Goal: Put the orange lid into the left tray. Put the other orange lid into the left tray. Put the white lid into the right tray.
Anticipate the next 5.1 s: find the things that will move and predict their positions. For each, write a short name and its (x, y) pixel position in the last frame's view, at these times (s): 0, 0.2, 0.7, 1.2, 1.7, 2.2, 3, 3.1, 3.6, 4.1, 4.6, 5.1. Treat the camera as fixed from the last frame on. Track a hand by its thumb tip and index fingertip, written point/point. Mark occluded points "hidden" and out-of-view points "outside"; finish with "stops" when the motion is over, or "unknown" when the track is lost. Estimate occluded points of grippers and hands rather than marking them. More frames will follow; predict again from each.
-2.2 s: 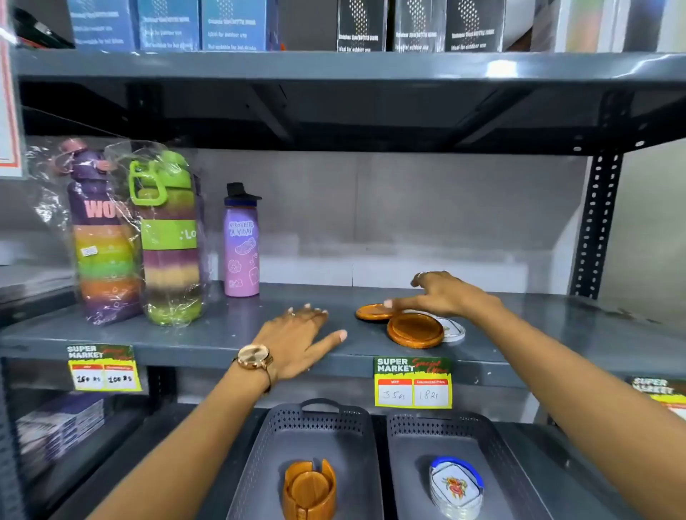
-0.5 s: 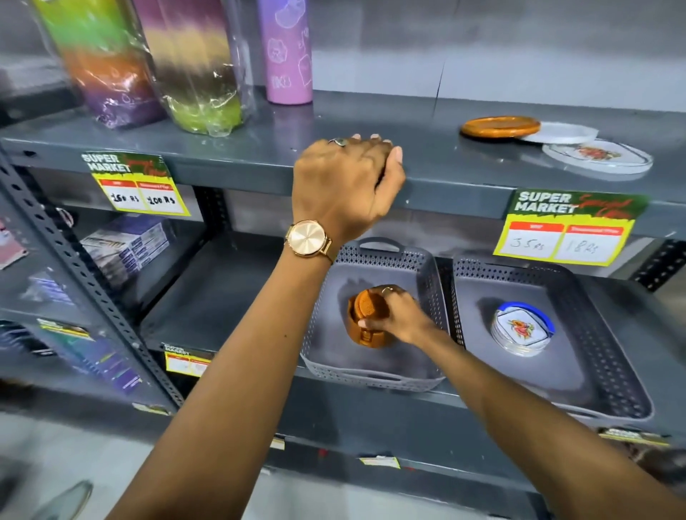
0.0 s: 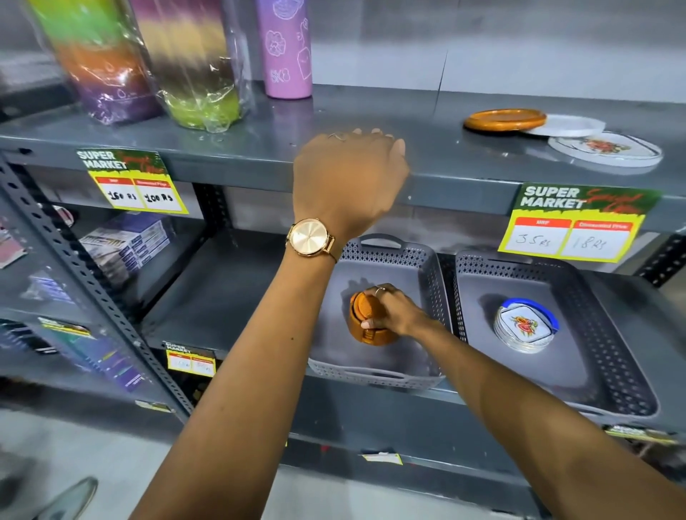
orange round lid: (368, 308) (366, 310) (381, 324) (381, 324) (381, 324) (381, 324) hidden hidden hidden hidden hidden hidden
orange round lid: (505, 120) (505, 120) (505, 120) (505, 120) (490, 121) (509, 80) (372, 305) (371, 308) (368, 309) (378, 311) stops
left hand: (389, 136)/(380, 153) (389, 135)/(380, 152) (389, 134)/(375, 154) (396, 136)/(374, 168) (394, 137)/(380, 157) (400, 135)/(382, 143) (391, 134)/(378, 156) (390, 133)/(377, 160) (391, 135)/(378, 156) (396, 135)/(375, 161) (499, 114)/(445, 143) (461, 133)/(434, 174)
right hand: (361, 330)/(367, 295) (364, 330)/(366, 296) (371, 310)/(381, 263) (474, 106)/(498, 68) (466, 133)/(495, 116) (465, 130)/(488, 36) (360, 335)/(370, 290) (360, 336)/(368, 294) (366, 333)/(368, 291) (378, 317)/(391, 263) (588, 97)/(594, 41) (525, 130)/(581, 116)

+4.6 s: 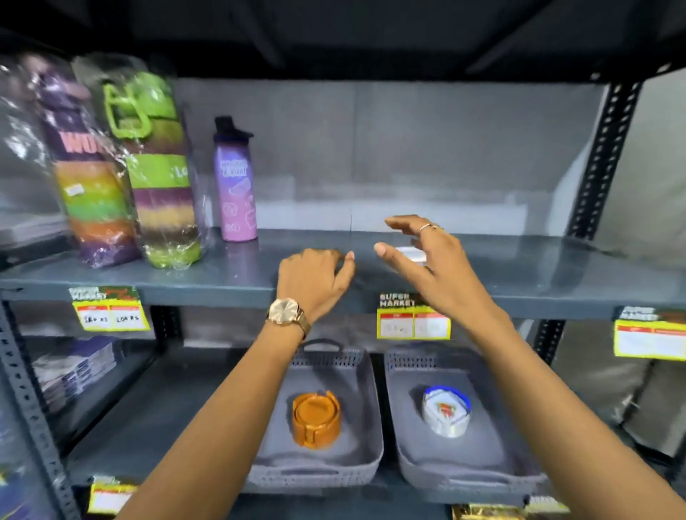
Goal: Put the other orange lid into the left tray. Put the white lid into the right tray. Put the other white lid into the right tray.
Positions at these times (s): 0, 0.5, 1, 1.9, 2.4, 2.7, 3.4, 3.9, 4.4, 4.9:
white lid with floral print: (408, 254) (405, 250) (438, 225) (448, 418) (446, 405) stops
white lid with floral print: (434, 266) (434, 266) (434, 266) (434, 266) (434, 266) (434, 266) (434, 266) (434, 266) (432, 263) (444, 306)
left hand: (354, 253)/(336, 267) (339, 262)/(328, 287) (342, 265)/(333, 288) (335, 264)/(331, 278) (334, 265)/(334, 274) (335, 266)/(335, 274) (333, 266)/(330, 280) (339, 267)/(333, 292) (341, 270)/(334, 284) (354, 281)/(341, 277)
right hand: (377, 249)/(384, 222) (386, 257)/(417, 248) (412, 259)/(442, 203) (428, 427)/(453, 426) (444, 430)/(454, 415) (446, 426)/(452, 410) (433, 396)/(444, 364) (445, 265)/(449, 251) (405, 267)/(432, 265) (425, 332)/(427, 295)

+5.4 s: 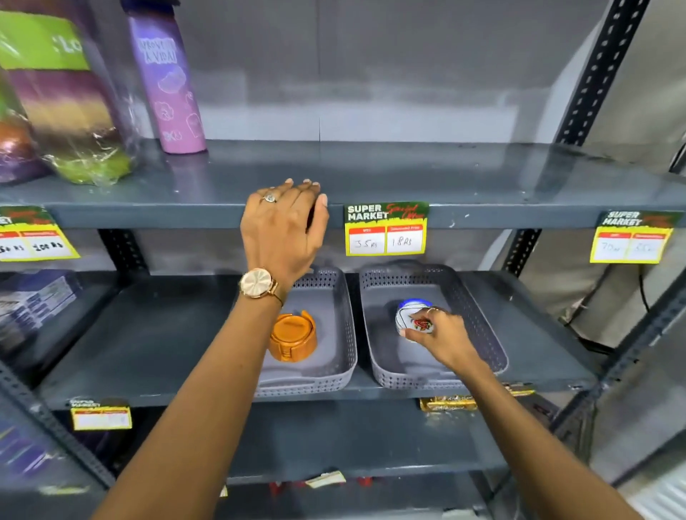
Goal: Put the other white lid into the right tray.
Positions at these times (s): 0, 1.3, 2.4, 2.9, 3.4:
left hand: (316, 193)/(312, 189) (315, 190)/(315, 185) (299, 360)/(294, 301) unknown
right hand: (399, 334)/(413, 326) (407, 339)/(419, 295) (406, 360)/(407, 308) (413, 352)/(403, 313) (415, 357)/(402, 302)

